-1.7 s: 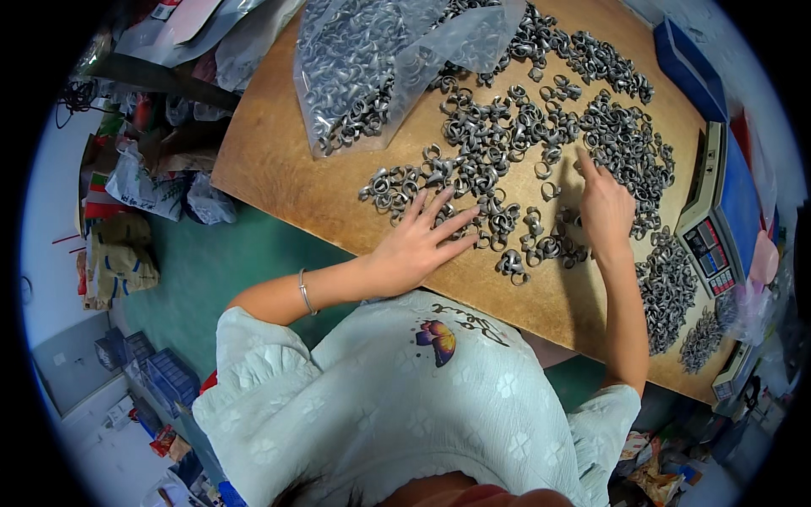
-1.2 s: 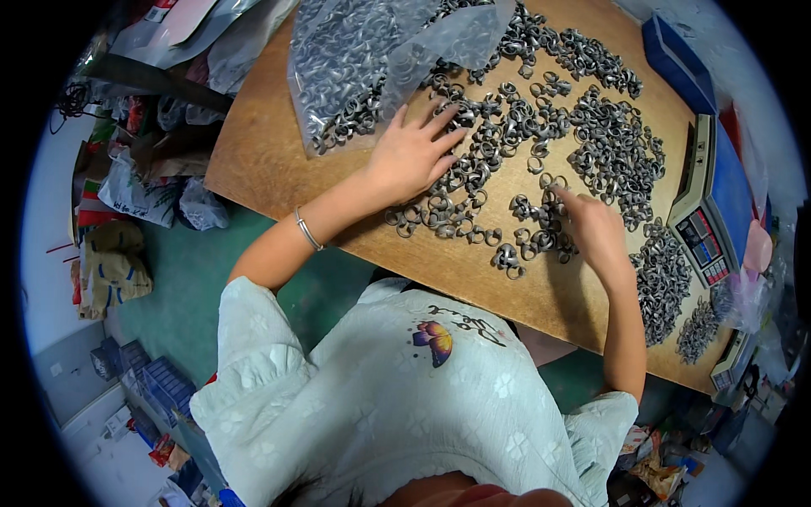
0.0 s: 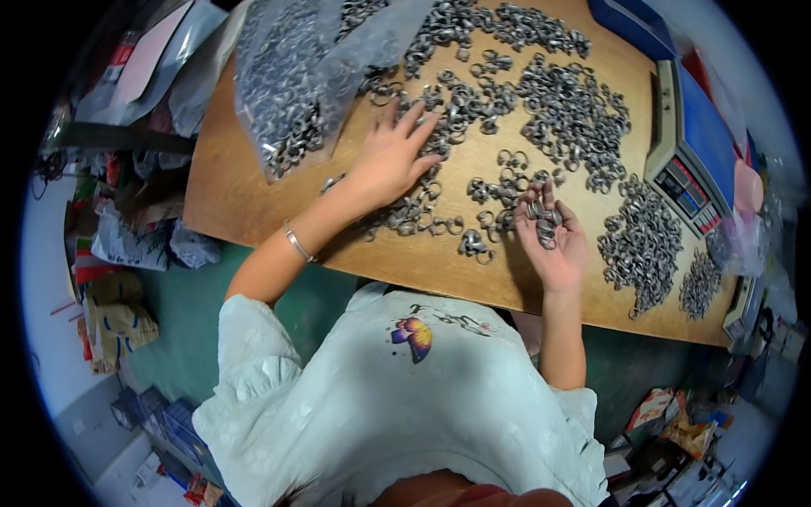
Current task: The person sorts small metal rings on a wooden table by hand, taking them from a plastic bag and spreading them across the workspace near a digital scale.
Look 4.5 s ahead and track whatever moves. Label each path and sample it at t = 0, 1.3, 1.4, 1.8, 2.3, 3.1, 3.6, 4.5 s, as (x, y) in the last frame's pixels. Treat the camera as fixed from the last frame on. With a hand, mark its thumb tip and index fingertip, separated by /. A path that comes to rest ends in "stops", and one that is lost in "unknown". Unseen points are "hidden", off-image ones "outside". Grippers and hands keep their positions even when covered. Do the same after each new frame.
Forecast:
handful of metal rings: (545, 222) (648, 199) hidden hidden hidden hidden hidden hidden
small cluster of linked metal rings: hidden hidden hidden hidden hidden (554, 118) (529, 125) (527, 138)
pile of loose metal rings: (424, 165) (469, 151) (473, 149) (456, 153) (459, 155) (451, 166) stops
left hand: (435, 157)/(434, 116) (527, 151)/(552, 123) (545, 155)/(564, 129) (469, 157)/(494, 133) (483, 212)/(499, 186) (458, 191)/(478, 164) (523, 137)/(528, 103) (517, 130)/(519, 122)
right hand: (560, 203)/(551, 183) (644, 196)/(653, 181) (575, 168)/(590, 141) (499, 218)/(500, 188) (549, 169)/(553, 153) (546, 127)/(551, 114) (533, 122)/(528, 121) (537, 125)/(527, 130)

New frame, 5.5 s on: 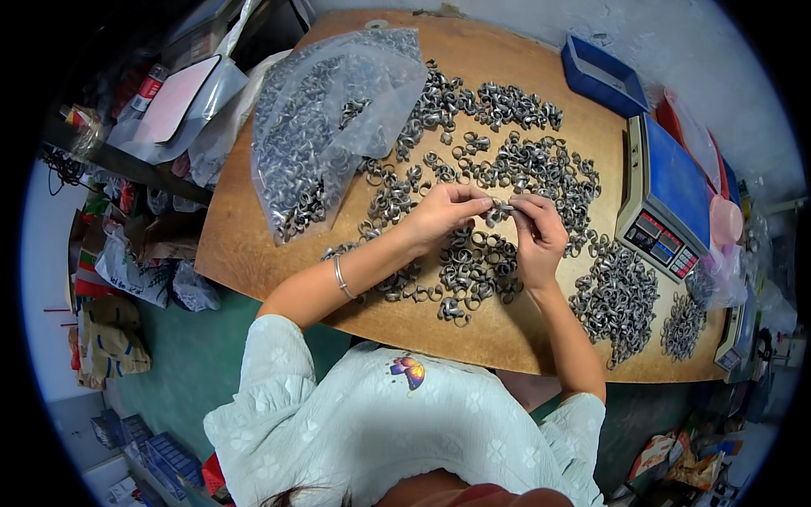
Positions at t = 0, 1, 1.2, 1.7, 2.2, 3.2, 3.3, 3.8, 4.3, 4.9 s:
small cluster of linked metal rings: (498, 212) (486, 229) (481, 229) (477, 243) (483, 248) (485, 252) (485, 256) (483, 282) (485, 314) (493, 305)
left hand: (488, 202)/(493, 203) (484, 224)/(486, 225) (477, 234)/(479, 229) (470, 249)/(472, 236) (469, 238)/(476, 234) (469, 250)/(475, 246) (470, 256)/(476, 249) (475, 273)/(485, 269) (478, 304)/(487, 307) (479, 311)/(493, 297)
right hand: (515, 210)/(514, 200) (522, 215)/(518, 203) (493, 231)/(489, 223) (485, 243)/(482, 236) (492, 241)/(483, 235) (492, 260)/(495, 255) (488, 272)/(492, 261) (486, 288)/(493, 284) (486, 319)/(497, 315) (500, 303)/(501, 313)

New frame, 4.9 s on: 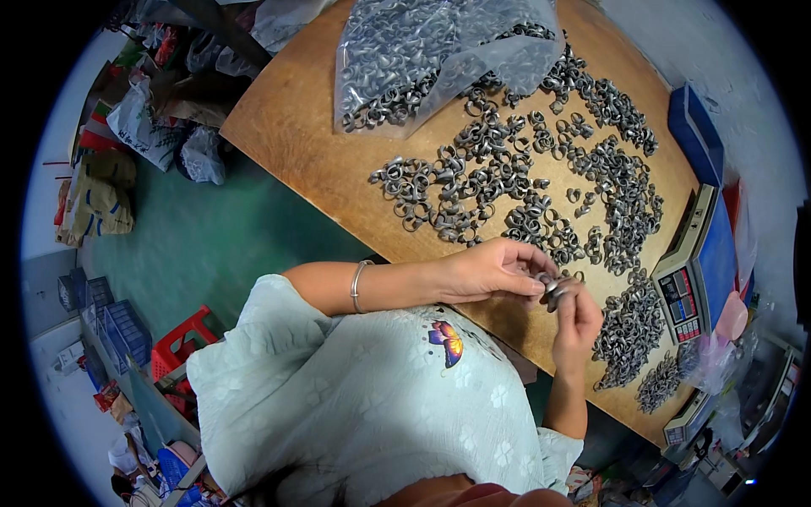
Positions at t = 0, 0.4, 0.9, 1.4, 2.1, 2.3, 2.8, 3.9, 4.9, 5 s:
small cluster of linked metal rings: (551, 289) (547, 287) (484, 274) hidden hidden hidden hidden hidden hidden hidden
interlocked silver rings: hidden hidden hidden hidden (503, 189) (489, 197) (483, 213) (490, 266) (484, 287) (495, 268)
left hand: (540, 290)/(552, 281) (533, 296)/(547, 278) (486, 279)/(487, 277) (406, 236)/(425, 228) (459, 215)/(463, 196) (474, 203)/(479, 183) (471, 220)/(471, 211) (473, 275)/(481, 265) (478, 283)/(483, 279) (488, 264)/(490, 266)
right hand: (559, 291)/(552, 300) (567, 279)/(552, 301) (556, 251)/(562, 244) (432, 183)/(438, 181) (507, 192)/(509, 193) (503, 198)/(498, 194) (492, 217)/(489, 218) (505, 266)/(496, 265) (494, 283)/(479, 289) (503, 271)/(488, 273)

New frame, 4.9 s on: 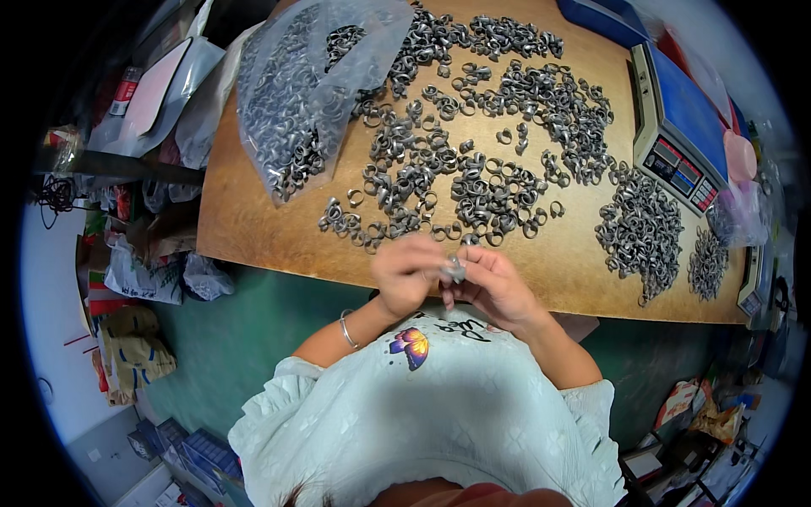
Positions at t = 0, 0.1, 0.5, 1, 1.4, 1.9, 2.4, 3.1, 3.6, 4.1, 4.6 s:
interlocked silver rings: (455, 269) (456, 247) (459, 262) (399, 196) hidden hidden hidden hidden hidden hidden hidden
pile of loose metal rings: (433, 181) (433, 181) (433, 181) (433, 181) (433, 181) (452, 193) (463, 196) (472, 189) (478, 181) stops
left hand: (448, 269)/(448, 262) (446, 247)/(448, 248) (456, 262)/(456, 254) (398, 204)/(402, 203) (428, 191)/(436, 175) (482, 188)/(517, 181) (511, 144)/(544, 135) (490, 115)/(516, 109) (481, 134)/(508, 132) (467, 127)/(502, 116) (488, 102)/(504, 106)
right hand: (461, 260)/(452, 273) (466, 245)/(455, 254) (461, 258)/(449, 232) (511, 232)/(501, 223) (570, 183)/(585, 177) (556, 200)/(552, 184) (549, 198)/(539, 168) (555, 182)/(545, 157) (553, 176)/(540, 157) (561, 162)/(542, 134) (566, 146)/(551, 128)

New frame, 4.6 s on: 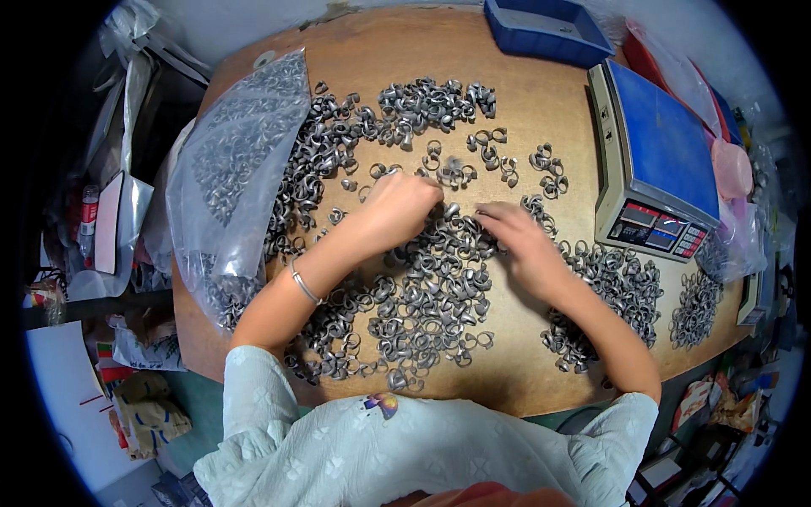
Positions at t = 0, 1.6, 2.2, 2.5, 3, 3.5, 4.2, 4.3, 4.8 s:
pile of loose metal rings: (424, 279) (400, 284) (385, 298) (381, 302) (374, 313) (364, 314) (353, 319) stops
left hand: (410, 201)/(431, 199) (381, 337)/(411, 307) (376, 328)/(386, 310) (370, 334)/(383, 311) (371, 355)/(385, 337) (376, 368)/(403, 340) (363, 376)/(379, 356) (361, 382)/(376, 365) (343, 374)/(355, 356)
right hand: (509, 236)/(487, 219) (508, 210)/(483, 190) (437, 224)/(395, 216) (482, 196)/(453, 180) (505, 238)/(468, 216) (505, 242)/(476, 212) (443, 326)/(408, 315) (427, 326)/(395, 318) (400, 304)/(375, 291)

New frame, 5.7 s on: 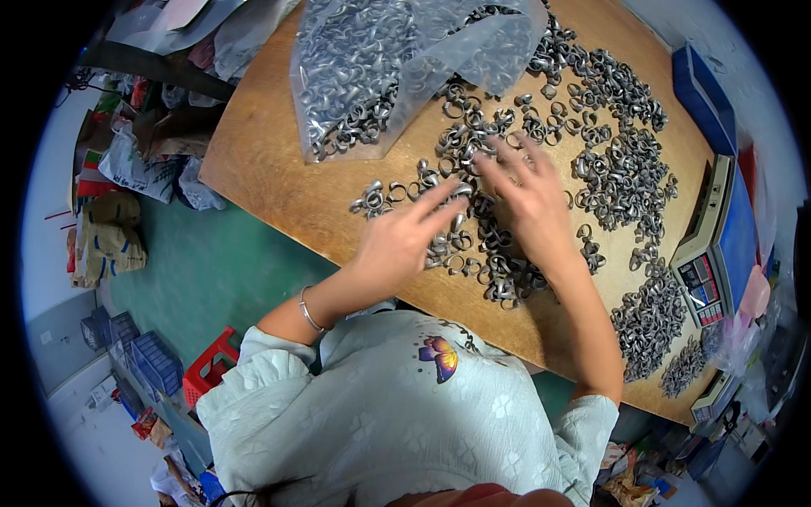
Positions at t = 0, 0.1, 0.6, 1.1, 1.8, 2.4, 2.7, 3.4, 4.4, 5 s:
interlocked silver rings: hidden hidden hidden hidden (516, 119) (520, 113) (522, 156) (520, 221) (514, 229) (515, 257)
pile of loose metal rings: (469, 209) (469, 209) (469, 228) (464, 224) (458, 226) (470, 228) stops
left hand: (418, 232)/(457, 206) (416, 235)/(454, 212) (418, 256)/(449, 235) (404, 226)/(433, 206) (376, 228)/(403, 213) (415, 234)/(447, 221) (449, 203)/(470, 187) (512, 214)/(521, 208) (501, 236)/(507, 216) (481, 257)/(497, 261)
right hand: (507, 188)/(485, 155) (498, 185)/(474, 158) (584, 200)/(575, 169) (546, 180)/(521, 145) (557, 212)/(538, 191) (517, 121)/(537, 126) (528, 147)/(526, 151) (524, 228)/(524, 211) (507, 233)/(515, 232) (521, 252)/(512, 262)

